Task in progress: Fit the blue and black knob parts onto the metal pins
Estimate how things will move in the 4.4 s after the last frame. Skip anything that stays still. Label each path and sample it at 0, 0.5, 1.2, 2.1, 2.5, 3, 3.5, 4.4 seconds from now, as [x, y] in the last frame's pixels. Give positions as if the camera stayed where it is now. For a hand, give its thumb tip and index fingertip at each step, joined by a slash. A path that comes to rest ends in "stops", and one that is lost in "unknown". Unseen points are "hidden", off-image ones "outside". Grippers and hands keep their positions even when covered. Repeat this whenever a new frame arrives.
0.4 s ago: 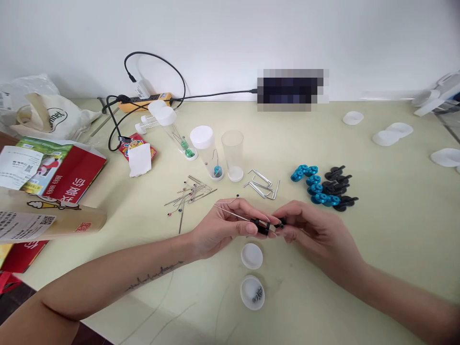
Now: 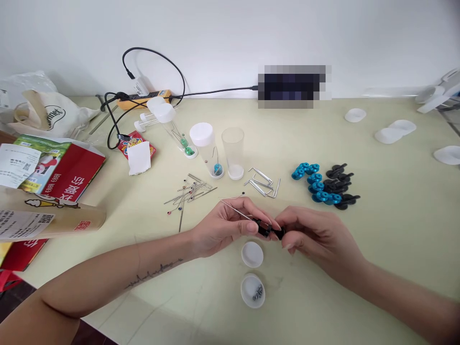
black holder with metal pins: [262, 227] [257, 221] [256, 215] [259, 221] [259, 221] [259, 223] stops
black knob screw: [279, 233] [276, 224] [282, 219] [280, 228] stops
left hand: [259, 226]/[267, 223] [253, 217]/[258, 216] [255, 217]/[257, 210] [258, 229]/[259, 216] [258, 229]/[259, 216] [260, 232]/[261, 217] [260, 235]/[261, 218] [261, 236]/[262, 220]
right hand: [275, 235]/[277, 238] [278, 231]/[271, 221] [289, 228]/[279, 216] [289, 232]/[283, 230] [289, 233]/[282, 235] [289, 233]/[283, 233] stops

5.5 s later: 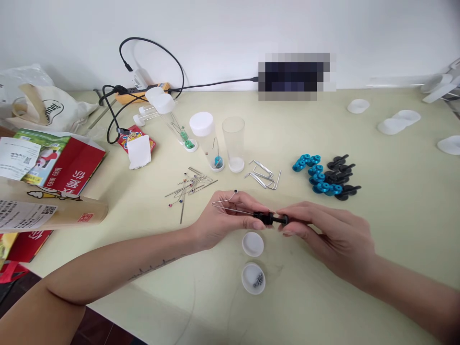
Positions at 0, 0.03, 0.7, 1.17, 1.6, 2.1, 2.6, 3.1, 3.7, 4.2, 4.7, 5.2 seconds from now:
black holder with metal pins: [262, 218] [262, 218] [260, 211] [262, 216] [269, 229] [263, 214] [261, 210] [258, 203] [260, 209] stops
black knob screw: [282, 220] [282, 220] [282, 216] [284, 221] [291, 236] [284, 220] [282, 215] [277, 206] [278, 214] stops
left hand: [262, 229]/[265, 212] [262, 230]/[265, 212] [261, 217]/[263, 208] [261, 225]/[266, 212] [267, 243]/[276, 227] [263, 223]/[266, 210] [261, 218]/[264, 207] [254, 206]/[256, 200] [261, 218]/[262, 207] [259, 216]/[260, 205] stops
right hand: [289, 222]/[281, 220] [289, 222]/[281, 220] [298, 213]/[279, 206] [292, 207]/[274, 205] [289, 209]/[279, 211] [297, 196]/[286, 208] [300, 193]/[285, 208] [286, 215]/[282, 206] [288, 218]/[280, 214] [284, 217]/[276, 203] [285, 216]/[281, 211] [285, 216]/[279, 211]

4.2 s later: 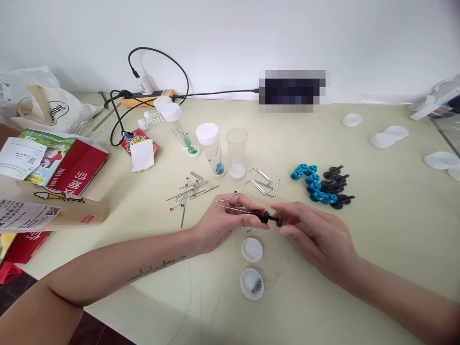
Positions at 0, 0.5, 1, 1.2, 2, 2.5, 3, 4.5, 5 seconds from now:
right hand: [282, 224]/[275, 210] [284, 223]/[280, 217] [283, 222]/[278, 218] [285, 223]/[278, 218] [295, 221]/[274, 209] [296, 220]/[274, 212] [295, 221]/[275, 209] [281, 224]/[278, 225] [283, 224]/[278, 221]

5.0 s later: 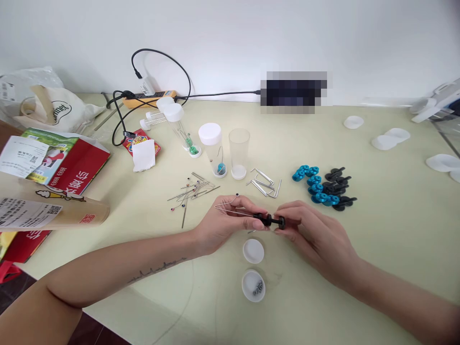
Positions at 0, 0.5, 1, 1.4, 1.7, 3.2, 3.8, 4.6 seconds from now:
black knob screw: [280, 222] [282, 225] [282, 226] [280, 222] [281, 223] [283, 228] stops
left hand: [262, 227]/[264, 214] [264, 231]/[265, 217] [265, 231]/[266, 218] [263, 226]/[262, 213] [263, 228]/[263, 215] [264, 235]/[264, 221] [263, 232]/[265, 218] [266, 237]/[266, 223]
right hand: [285, 225]/[280, 222] [283, 229]/[282, 233] [287, 228]/[285, 235] [285, 225]/[281, 222] [284, 228]/[279, 226] [282, 232]/[285, 236] [282, 231]/[283, 230] [290, 232]/[293, 244]

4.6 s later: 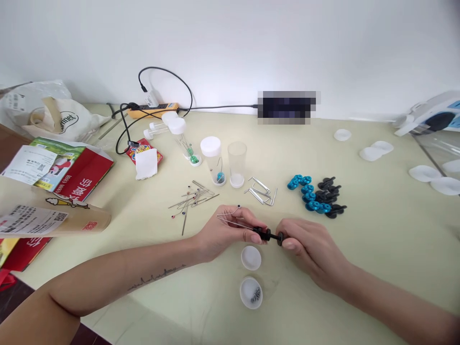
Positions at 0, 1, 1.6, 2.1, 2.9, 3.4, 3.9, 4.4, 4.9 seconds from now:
black holder with metal pins: [262, 233] [261, 227] [263, 227] [269, 215] stops
black knob screw: [279, 238] [277, 230] [277, 227] [279, 214] stops
left hand: [262, 243]/[262, 229] [264, 236]/[262, 223] [261, 230]/[264, 219] [265, 219]/[266, 209] [262, 216]/[262, 207] stops
right hand: [284, 238]/[288, 249] [279, 232]/[278, 230] [280, 229]/[277, 227] [286, 218]/[283, 222] [280, 216]/[279, 214] [284, 214]/[283, 228] [280, 220]/[274, 213] stops

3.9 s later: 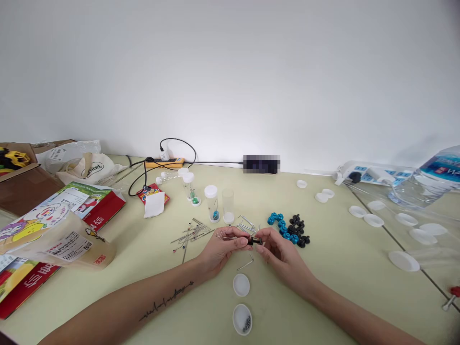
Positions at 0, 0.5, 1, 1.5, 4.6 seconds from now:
black holder with metal pins: [249, 241] [249, 240] [249, 240] [250, 242] [237, 234]
black knob screw: [259, 241] [256, 241] [259, 242] [257, 243] [244, 236]
left hand: [246, 242]/[247, 236] [246, 242]/[247, 237] [246, 242]/[247, 238] [247, 243]/[247, 239] [233, 238]/[233, 232]
right hand: [259, 244]/[256, 241] [261, 243]/[257, 244] [260, 244]/[256, 243] [259, 244]/[258, 251] unknown

